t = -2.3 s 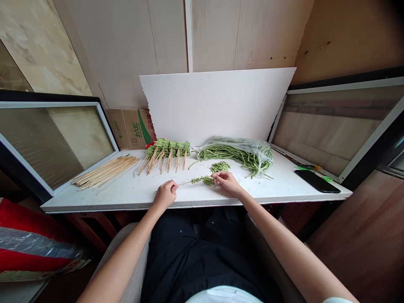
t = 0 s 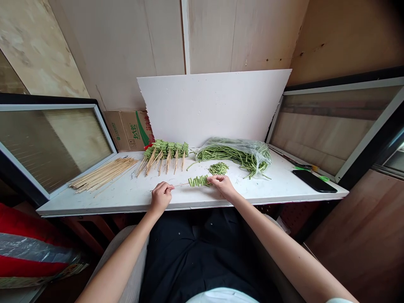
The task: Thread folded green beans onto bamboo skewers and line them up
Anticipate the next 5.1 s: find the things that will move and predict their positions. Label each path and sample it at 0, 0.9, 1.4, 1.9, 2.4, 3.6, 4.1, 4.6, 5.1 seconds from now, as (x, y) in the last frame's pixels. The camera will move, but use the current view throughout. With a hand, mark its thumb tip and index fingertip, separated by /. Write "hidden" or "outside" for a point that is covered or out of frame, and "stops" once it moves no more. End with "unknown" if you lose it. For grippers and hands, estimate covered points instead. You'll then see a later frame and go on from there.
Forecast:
short green bean piece: hidden (211, 180) (212, 171) (211, 172) (211, 173) (211, 174) (211, 175) (208, 179) (207, 171)
right hand: (208, 177)/(209, 181) (209, 180)/(208, 180) (213, 173)/(210, 173) (214, 173)/(210, 175) (214, 173)/(211, 176) (212, 172)/(211, 178) (211, 174)/(209, 178) (209, 176)/(210, 182) (217, 175)/(212, 171)

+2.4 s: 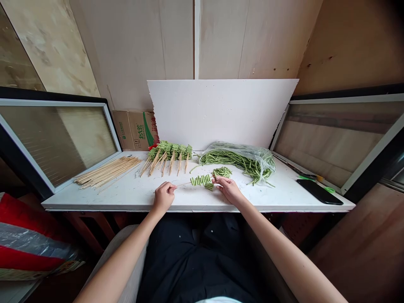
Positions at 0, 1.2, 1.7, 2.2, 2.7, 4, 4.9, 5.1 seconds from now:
short green bean piece: hidden hidden hidden hidden hidden (209, 184) (216, 176) (215, 176)
right hand: (218, 177)/(214, 180) (215, 176)/(214, 182) (214, 177)/(213, 181) (212, 180)/(213, 186) (220, 179)/(215, 175) (210, 184)/(206, 182) (217, 175)/(214, 176) (217, 176)/(213, 179)

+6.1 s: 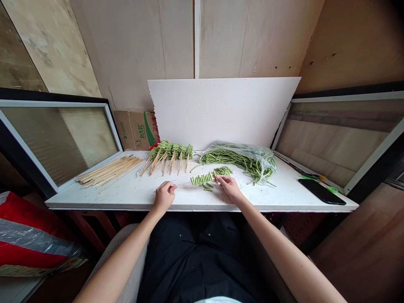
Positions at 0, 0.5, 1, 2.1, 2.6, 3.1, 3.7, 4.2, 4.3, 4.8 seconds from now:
bamboo skewer threaded with green beans: (199, 179) (199, 179) (199, 180) (199, 180) (200, 183) (200, 181) (206, 175) (153, 155) (151, 155) (149, 151)
left hand: (174, 186)/(175, 190) (173, 186)/(175, 190) (173, 186)/(174, 190) (171, 187)/(174, 191) (171, 188)/(174, 192) (173, 186)/(174, 190) (167, 182)/(172, 184) (141, 179)/(145, 177) (135, 179)/(138, 177) (135, 169)/(133, 169)

